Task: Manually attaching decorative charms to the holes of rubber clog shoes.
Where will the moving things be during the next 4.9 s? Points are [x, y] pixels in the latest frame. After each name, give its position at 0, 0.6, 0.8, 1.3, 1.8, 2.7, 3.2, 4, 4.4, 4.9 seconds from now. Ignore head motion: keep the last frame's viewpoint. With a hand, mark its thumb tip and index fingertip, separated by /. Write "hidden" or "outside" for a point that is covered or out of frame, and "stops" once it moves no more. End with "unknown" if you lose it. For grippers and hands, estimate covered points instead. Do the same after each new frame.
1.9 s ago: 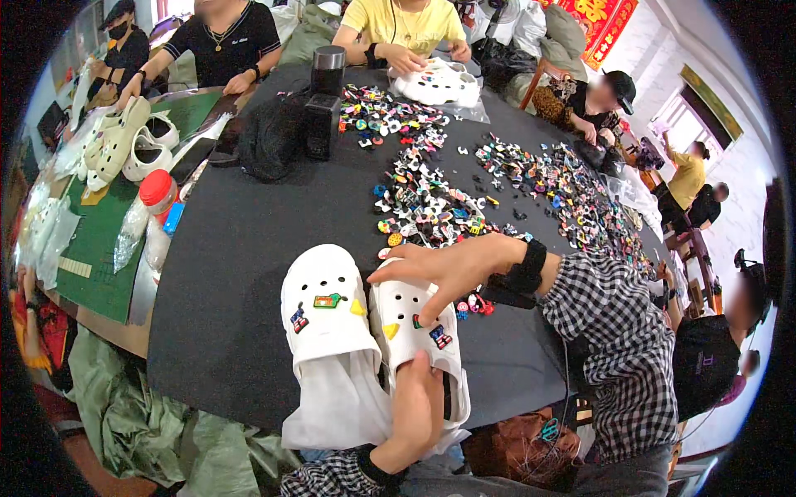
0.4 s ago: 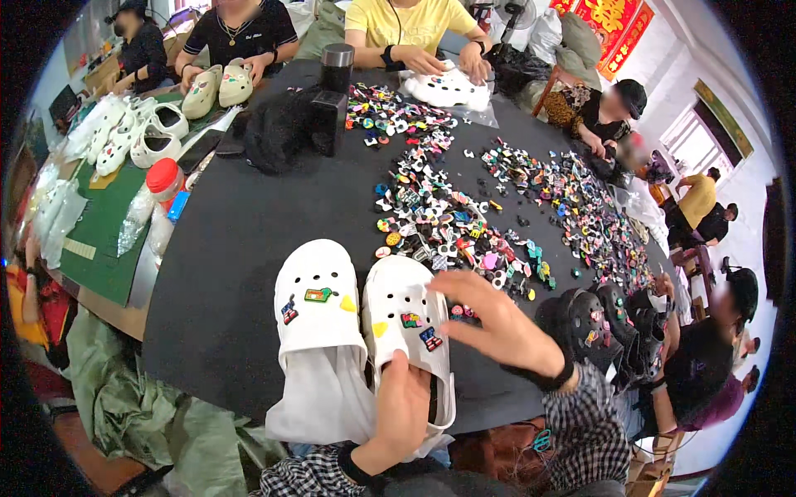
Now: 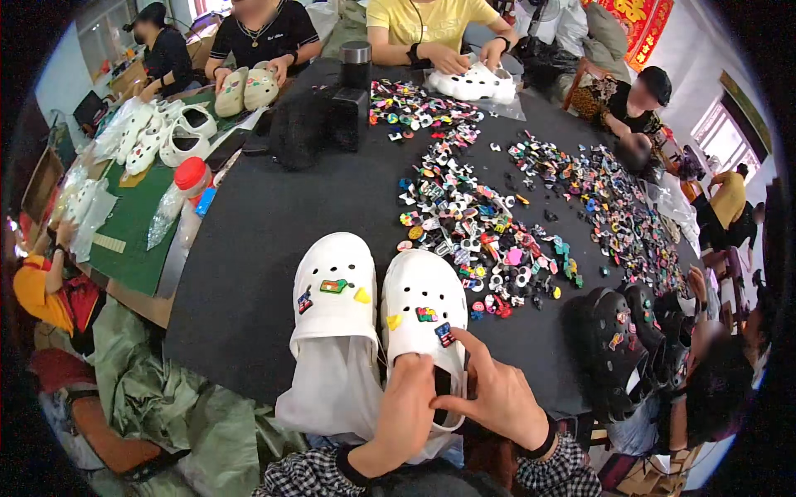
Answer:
white rubber clog with plastic stuffing: [335, 322] [335, 322] [335, 322] [321, 313] [290, 311] [300, 310] [291, 314] stops
white rubber clog: [425, 342] [429, 342] [426, 342] [407, 347] [378, 346] stops
left hand: [420, 356]/[428, 338] [319, 437]/[354, 393] [335, 424]/[327, 370] [379, 383]/[344, 338] [360, 388]/[316, 336] [342, 367]/[314, 332] [336, 373]/[303, 334] stops
right hand: [433, 401]/[457, 333] [446, 393]/[462, 334] [449, 389]/[459, 333] [432, 400]/[446, 340] [402, 406]/[417, 339] [498, 181]/[489, 165] [461, 233]/[461, 222] [459, 235]/[461, 223] [466, 227]/[464, 218] [458, 230]/[453, 219]

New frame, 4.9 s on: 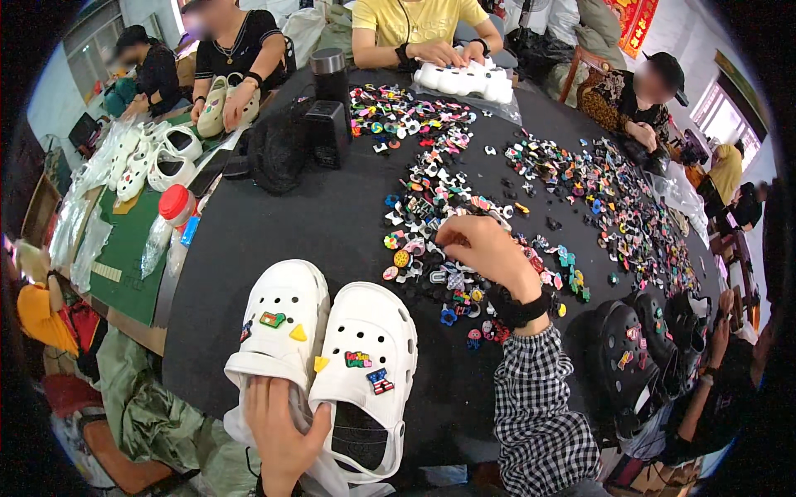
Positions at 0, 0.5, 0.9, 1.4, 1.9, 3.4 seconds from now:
right hand: [450, 249]/[444, 237] [449, 241]/[439, 231] [444, 243]/[434, 233] [447, 237]/[442, 233] [485, 218]/[476, 220] [471, 245]/[473, 231]

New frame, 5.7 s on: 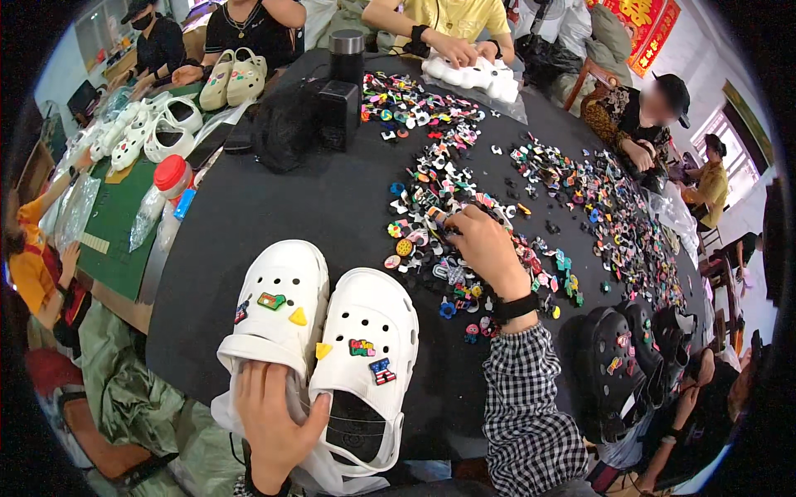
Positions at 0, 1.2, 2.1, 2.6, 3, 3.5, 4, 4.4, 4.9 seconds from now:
orange rectangular charm: hidden hidden hidden hidden hidden hidden [404, 240] [380, 260] [354, 279]
left hand: [321, 399]/[283, 359] [321, 399]/[284, 360] [330, 393]/[293, 355] [341, 395]/[299, 356] [340, 394]/[301, 358] [251, 408]/[250, 373] [264, 316]/[283, 293] [279, 331]/[283, 313] [274, 331]/[285, 304]
right hand: [456, 234]/[450, 224] [455, 236]/[443, 225] [458, 228]/[457, 219] [455, 231]/[455, 224] [459, 233]/[458, 225] [467, 221]/[467, 215] [414, 244]/[424, 232] [381, 270]/[383, 254] [360, 292]/[356, 271]

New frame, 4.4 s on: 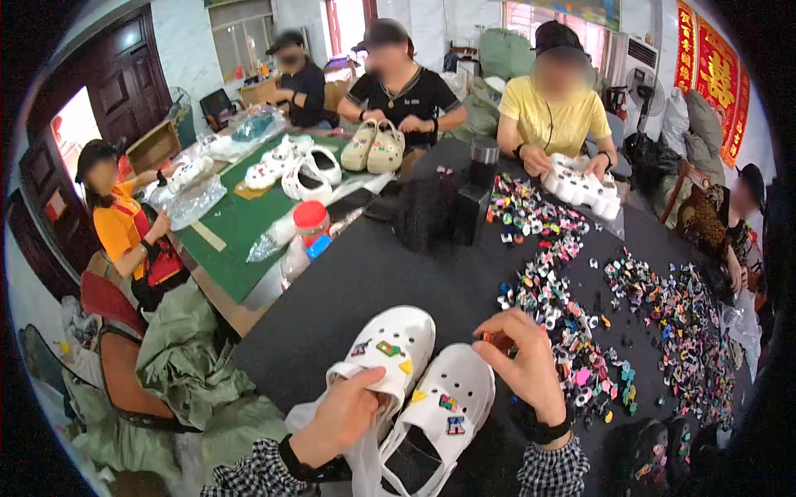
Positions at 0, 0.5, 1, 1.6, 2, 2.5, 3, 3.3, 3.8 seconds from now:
white rubber clog with plastic stuffing: [374, 374] [375, 371] [378, 371] [380, 372] [385, 374] [393, 378] [378, 374] [390, 378] [388, 378]
orange rectangular charm: [480, 337] [449, 347] [430, 350] [404, 334] [405, 338] [408, 338] [409, 341] [407, 342] [401, 342]
left hand: [378, 370]/[384, 358] [377, 368]/[390, 351] [384, 360]/[400, 343] [393, 364]/[408, 345] [400, 366]/[414, 354] [413, 389]/[424, 375] [397, 385]/[413, 380] [411, 381]/[423, 370] [409, 389]/[425, 379]
right hand: [479, 345]/[483, 333] [456, 358]/[457, 341] [444, 354]/[447, 345] [424, 335]/[425, 333] [421, 342]/[428, 334] [416, 342]/[420, 314] [417, 347]/[422, 316] [414, 348]/[421, 318] [410, 348]/[415, 315]

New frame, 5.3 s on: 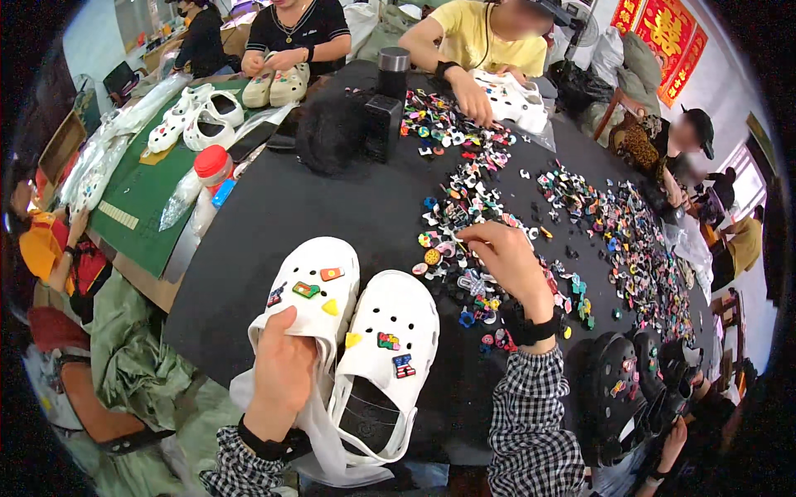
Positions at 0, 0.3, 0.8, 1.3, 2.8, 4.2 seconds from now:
left hand: [291, 310]/[306, 290] [284, 310]/[305, 291] [286, 310]/[301, 288] [275, 314]/[294, 293] [282, 312]/[302, 293] [301, 311]/[313, 290]
right hand: [475, 242]/[466, 232] [518, 227]/[511, 217] [505, 220]/[500, 204] [460, 266]/[464, 236] [500, 242]/[506, 235] [466, 193]/[461, 193]

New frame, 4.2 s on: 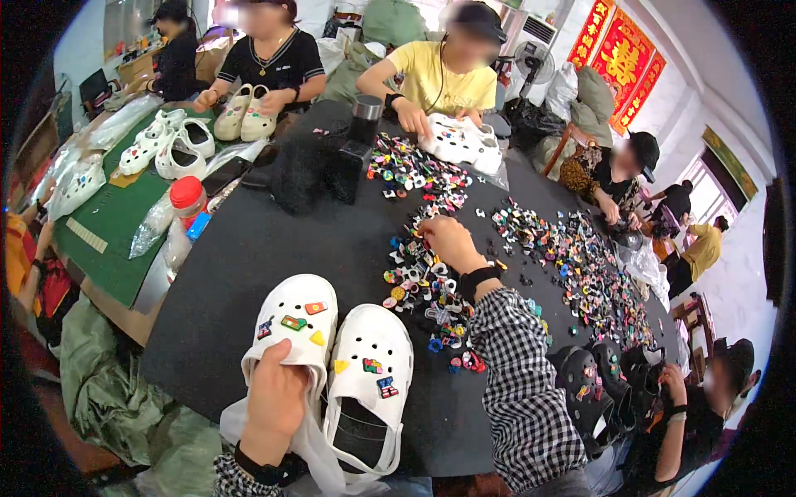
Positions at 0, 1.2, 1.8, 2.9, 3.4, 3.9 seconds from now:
small green and orange charm: hidden [450, 249] [369, 315] [355, 336] [360, 336] [365, 339]
right hand: [426, 232]/[422, 232] [452, 242]/[443, 239] [374, 321]/[367, 312] [363, 337]/[365, 329] [369, 337]/[365, 329] [364, 342]/[350, 308]

